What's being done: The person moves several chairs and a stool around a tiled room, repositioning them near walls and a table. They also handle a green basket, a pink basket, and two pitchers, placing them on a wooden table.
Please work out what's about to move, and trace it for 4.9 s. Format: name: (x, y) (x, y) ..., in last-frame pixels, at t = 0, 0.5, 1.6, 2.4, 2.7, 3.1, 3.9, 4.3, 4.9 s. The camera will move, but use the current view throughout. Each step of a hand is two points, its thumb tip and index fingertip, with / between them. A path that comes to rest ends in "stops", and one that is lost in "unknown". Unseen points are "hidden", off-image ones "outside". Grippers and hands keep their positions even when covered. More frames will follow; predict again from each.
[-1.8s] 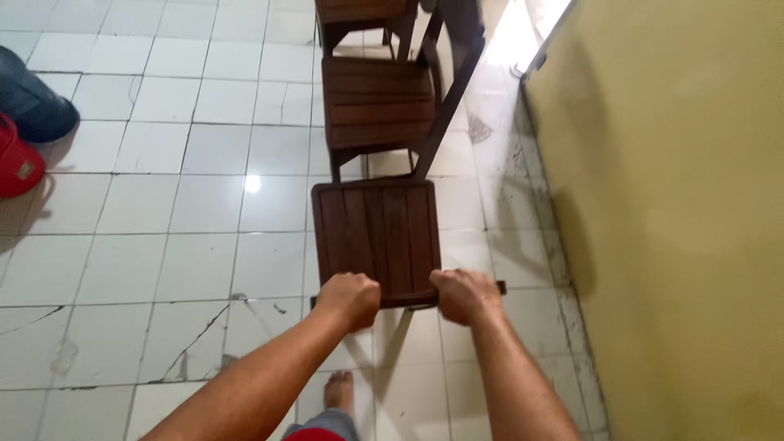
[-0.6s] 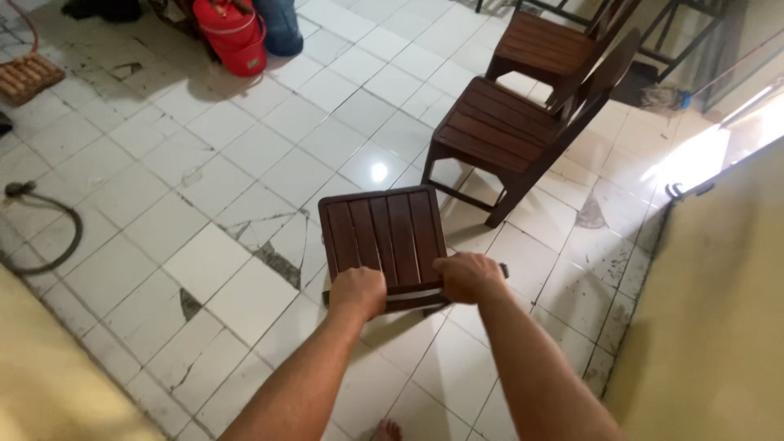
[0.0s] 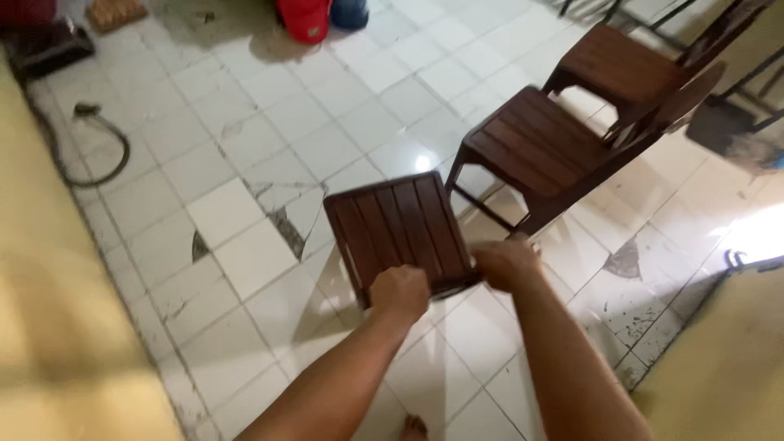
dark wooden chair: (402, 239) (389, 255) outside stops
left hand: (416, 288)/(414, 292) (433, 327)/(410, 309) (245, 56)/(247, 61) outside outside outside outside outside outside
right hand: (489, 272)/(478, 270) (479, 274)/(479, 270) (361, 85)/(368, 90) outside/(430, 2) outside outside outside outside outside

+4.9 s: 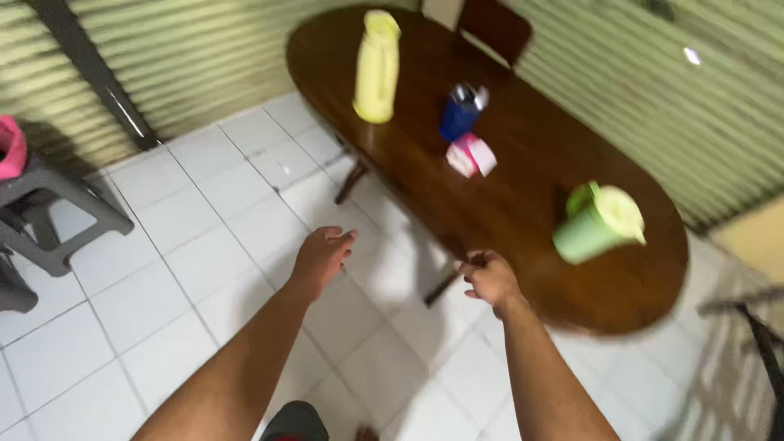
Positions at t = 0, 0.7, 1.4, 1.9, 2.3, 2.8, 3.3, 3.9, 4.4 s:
yellow thermos jug: (377, 67) (379, 66) (147, 83) outside outside hidden hidden hidden hidden
left hand: (354, 234)/(339, 232) (284, 123)/(275, 129) (39, 161)/(51, 181) outside unknown
right hand: (457, 262)/(467, 256) (381, 62)/(387, 67) (154, 53)/(148, 71) outside outside unknown

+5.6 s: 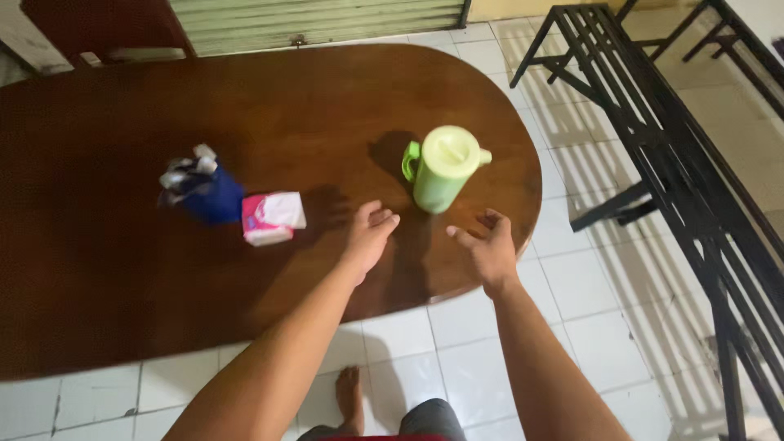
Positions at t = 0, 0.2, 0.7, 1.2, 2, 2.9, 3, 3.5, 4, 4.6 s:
green lidded pitcher: (445, 168) (445, 168) (462, 175) (353, 185) outside hidden hidden hidden hidden hidden
left hand: (395, 218)/(381, 203) (402, 203)/(379, 169) (406, 200)/(402, 187) (308, 228)/(292, 214) outside unknown
right hand: (454, 229)/(489, 212) (439, 219)/(480, 190) (436, 217)/(451, 178) (352, 232)/(348, 170) outside unknown

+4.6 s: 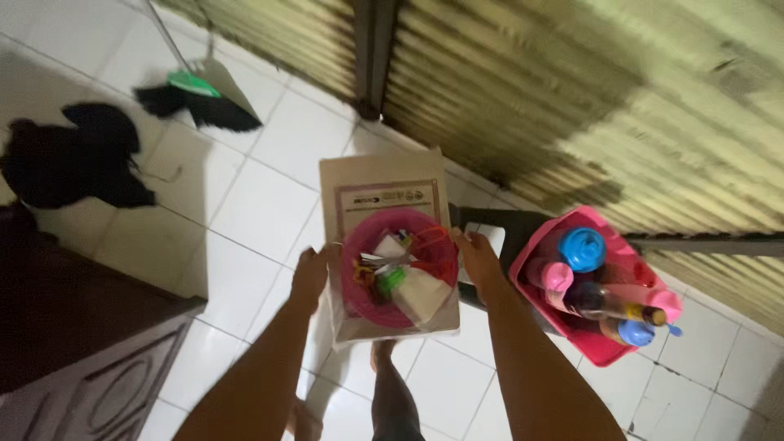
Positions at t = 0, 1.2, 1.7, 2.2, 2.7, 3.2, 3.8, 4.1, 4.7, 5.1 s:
round pink basket with flat paper packet: (398, 267) (346, 292) outside outside outside outside outside outside hidden hidden
gray plastic stool: (381, 267) (381, 267) (381, 267) (381, 267) (381, 267) (381, 267) (381, 267) (381, 267) (381, 267) (386, 352)
left hand: (328, 249)/(324, 254) (277, 266)/(282, 264) outside outside outside outside outside unknown
right hand: (455, 229)/(467, 231) (381, 218)/(355, 240) outside outside outside outside outside outside outside outside

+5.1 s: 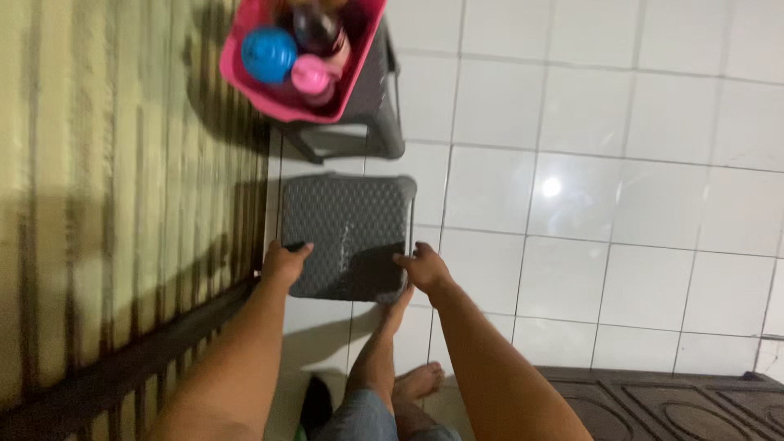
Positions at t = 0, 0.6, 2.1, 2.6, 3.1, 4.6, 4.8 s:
gray plastic stool: (347, 238) (457, 225) outside outside outside outside outside
left hand: (313, 245)/(283, 242) (413, 201)/(401, 209) outside outside outside outside outside
right hand: (399, 257)/(419, 246) (518, 247)/(515, 243) outside outside outside outside outside

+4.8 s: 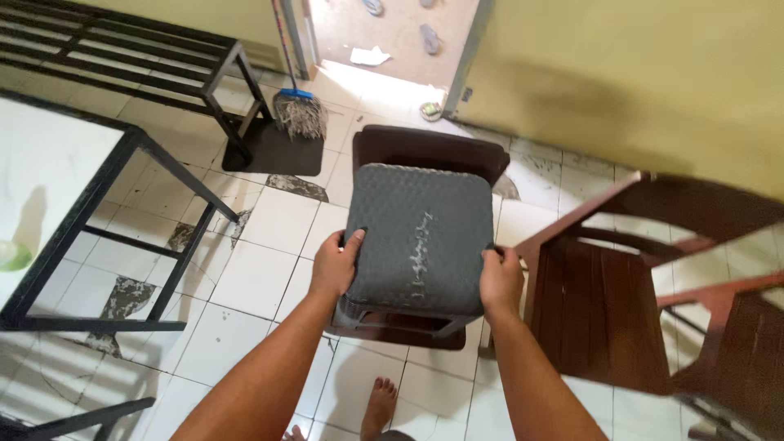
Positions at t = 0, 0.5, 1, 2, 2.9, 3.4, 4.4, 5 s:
gray plastic stool: (419, 243) (451, 294) hidden hidden hidden hidden hidden hidden
left hand: (363, 233)/(352, 236) (150, 333)/(182, 332) outside unknown
right hand: (488, 256)/(495, 252) (333, 254)/(352, 225) outside unknown

